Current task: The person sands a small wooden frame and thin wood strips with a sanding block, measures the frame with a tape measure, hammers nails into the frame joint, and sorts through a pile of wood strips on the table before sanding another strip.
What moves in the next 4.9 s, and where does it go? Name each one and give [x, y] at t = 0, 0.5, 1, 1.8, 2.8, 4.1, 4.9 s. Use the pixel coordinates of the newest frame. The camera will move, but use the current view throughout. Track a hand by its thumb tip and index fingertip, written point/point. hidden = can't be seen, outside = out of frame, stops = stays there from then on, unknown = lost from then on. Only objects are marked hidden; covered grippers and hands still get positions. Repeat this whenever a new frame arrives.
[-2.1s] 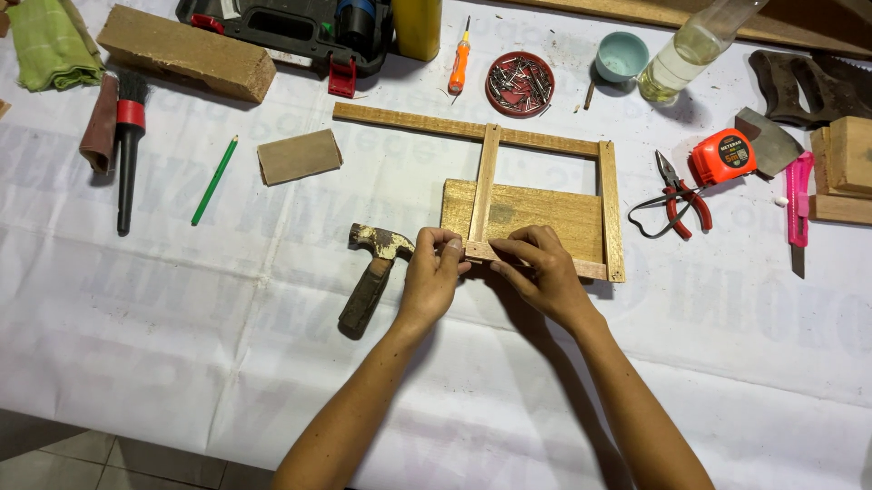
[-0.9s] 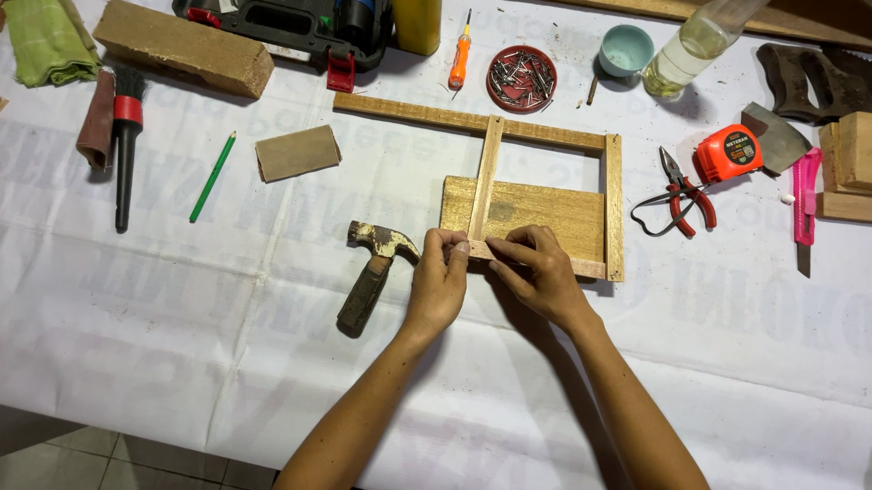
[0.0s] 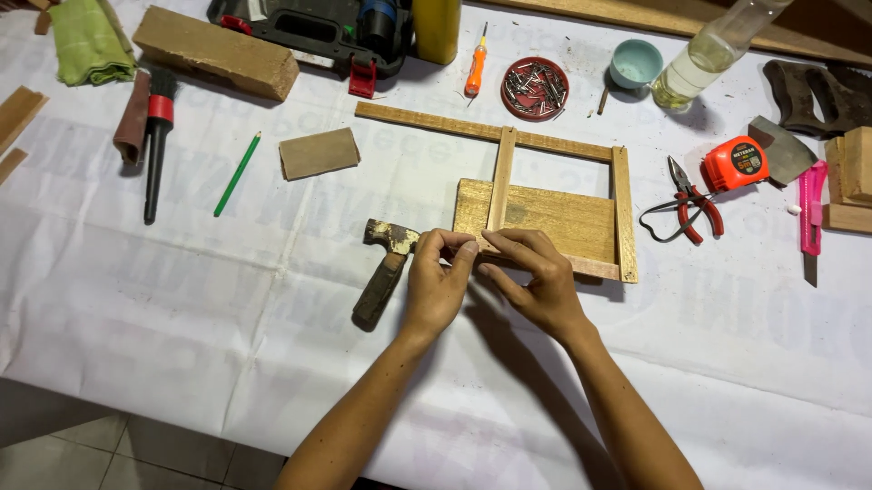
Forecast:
claw hammer with dark handle: [387, 269] [386, 258] [399, 239] [475, 235] [474, 228] stops
small wooden frame with one long side: [541, 192] [527, 208] [539, 209] [557, 193] [557, 187] [558, 193] [552, 195]
left hand: [473, 244]/[471, 244] [399, 260]/[393, 248] [410, 248]/[394, 242] [496, 262]/[479, 239] [490, 256]/[478, 235] [492, 249]/[475, 231] [490, 249]/[471, 232]
right hand: [483, 270]/[483, 234] [431, 273]/[416, 250] [517, 268]/[514, 260] [526, 283]/[525, 271] [525, 278]/[524, 267] [520, 270]/[519, 259] [510, 258]/[506, 248]

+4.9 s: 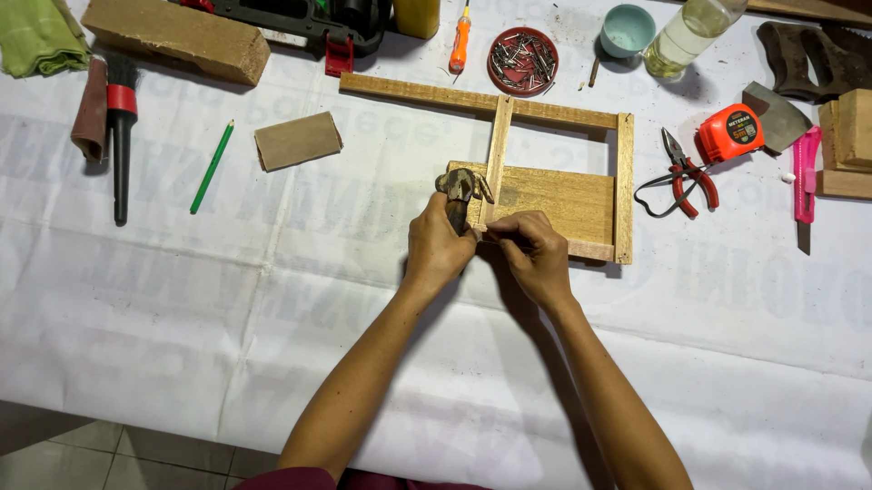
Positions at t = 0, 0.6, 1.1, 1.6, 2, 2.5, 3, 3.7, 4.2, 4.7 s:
claw hammer with dark handle: [458, 204] [460, 204] [462, 223] [486, 230] [485, 231] [449, 217] [448, 211] [453, 208] [477, 220] [492, 228]
left hand: [476, 230]/[456, 213] [475, 229]/[457, 210] [481, 237]/[460, 229] [504, 246]/[483, 232] [497, 249]/[481, 247] [472, 238]/[459, 227] [479, 237]/[463, 212] [471, 233]/[464, 213] [494, 236]/[482, 224] [494, 246]/[481, 236]
right hand: [498, 238]/[493, 228] [491, 239]/[489, 227] [496, 237]/[520, 224] [498, 238]/[524, 223] [500, 239]/[525, 219] [494, 240]/[508, 218] [500, 248]/[498, 230] [498, 241]/[499, 223] [498, 232]/[519, 217] [499, 234]/[524, 217]

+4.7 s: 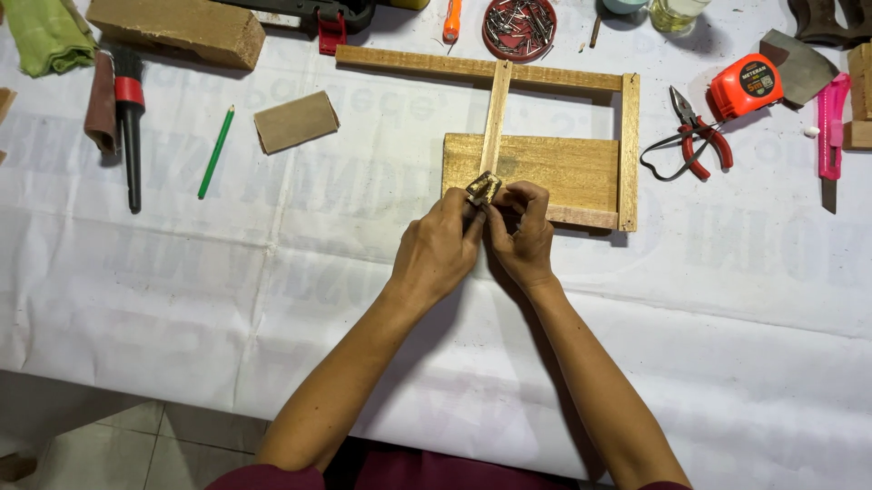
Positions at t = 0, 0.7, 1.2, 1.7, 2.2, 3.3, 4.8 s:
left hand: [480, 218]/[467, 209] [476, 220]/[461, 214] [475, 220]/[461, 211] [470, 219]/[457, 215] [464, 206]/[459, 209] [475, 214]/[461, 204] [469, 222]/[456, 213]
right hand: [490, 207]/[513, 188] [490, 206]/[507, 182] [487, 214]/[518, 167] [484, 221]/[509, 174] [485, 215]/[501, 188] [484, 213]/[500, 189] [483, 214]/[486, 203]

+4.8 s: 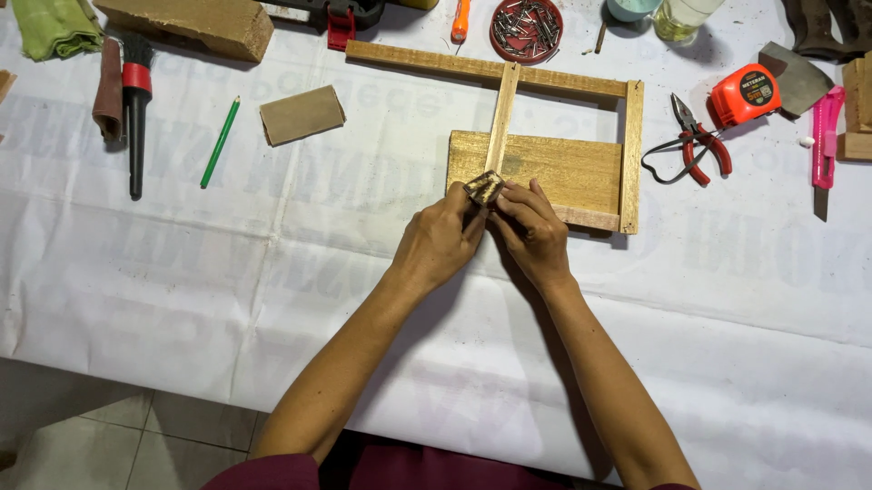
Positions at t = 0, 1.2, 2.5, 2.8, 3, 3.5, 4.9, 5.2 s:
claw hammer with dark handle: [480, 196] [463, 209] [153, 145] [148, 117] [150, 111] [133, 110] [158, 116] [158, 116]
left hand: [482, 218]/[468, 208] [476, 225]/[459, 210] [167, 154]/[151, 145] [164, 126]/[144, 117] [167, 123]/[145, 111] [173, 115]/[148, 93] [505, 157]/[477, 141] [497, 155]/[480, 132]
right hand: [494, 211]/[497, 200] [488, 223]/[489, 197] [174, 151]/[142, 104] [176, 114]/[135, 75] [181, 112]/[150, 80] [193, 122]/[154, 83] [609, 160]/[646, 130] [616, 161]/[640, 141]

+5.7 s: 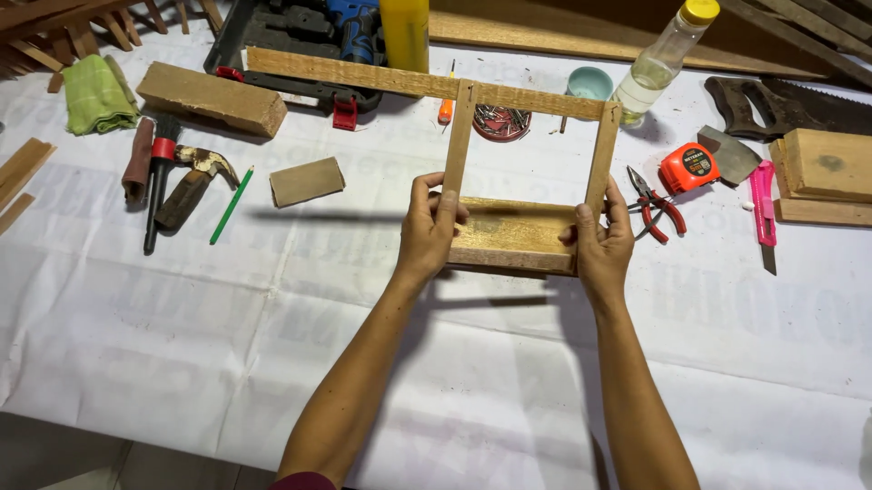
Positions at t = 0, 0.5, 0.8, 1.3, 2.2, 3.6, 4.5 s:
small wooden frame with one long side: [510, 169] [479, 157] [442, 152] [325, 170] [127, 257] outside outside
left hand: [455, 192]/[452, 181] [411, 189]/[413, 179] [368, 193]/[371, 180] [265, 234]/[248, 217] [88, 330]/[49, 325] outside outside
right hand: [582, 207]/[605, 177] [556, 196]/[585, 158] [518, 191]/[547, 151] [404, 205]/[419, 158] [206, 238]/[185, 193] outside outside

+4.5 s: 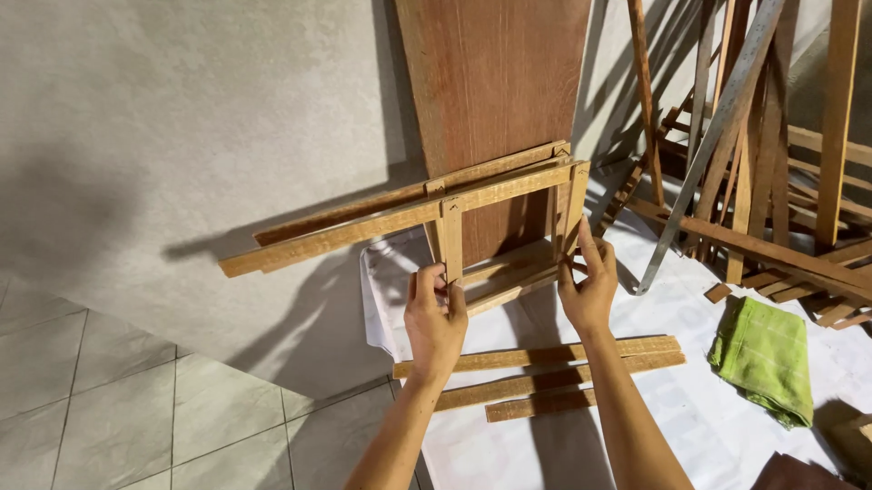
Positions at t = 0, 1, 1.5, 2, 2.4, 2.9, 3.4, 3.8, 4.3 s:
small wooden frame with one long side: [493, 238] [487, 233] [486, 236] [462, 248] [462, 248] [462, 248] [462, 248] hidden hidden
left hand: [457, 284]/[444, 271] [453, 283]/[441, 268] [453, 283]/[432, 265] [466, 300]/[442, 287] [520, 379]/[502, 359] outside outside outside outside
right hand: [564, 265]/[578, 217] [562, 268]/[574, 222] [562, 271]/[574, 222] [575, 290]/[589, 248] [603, 388]/[621, 350] outside outside outside outside

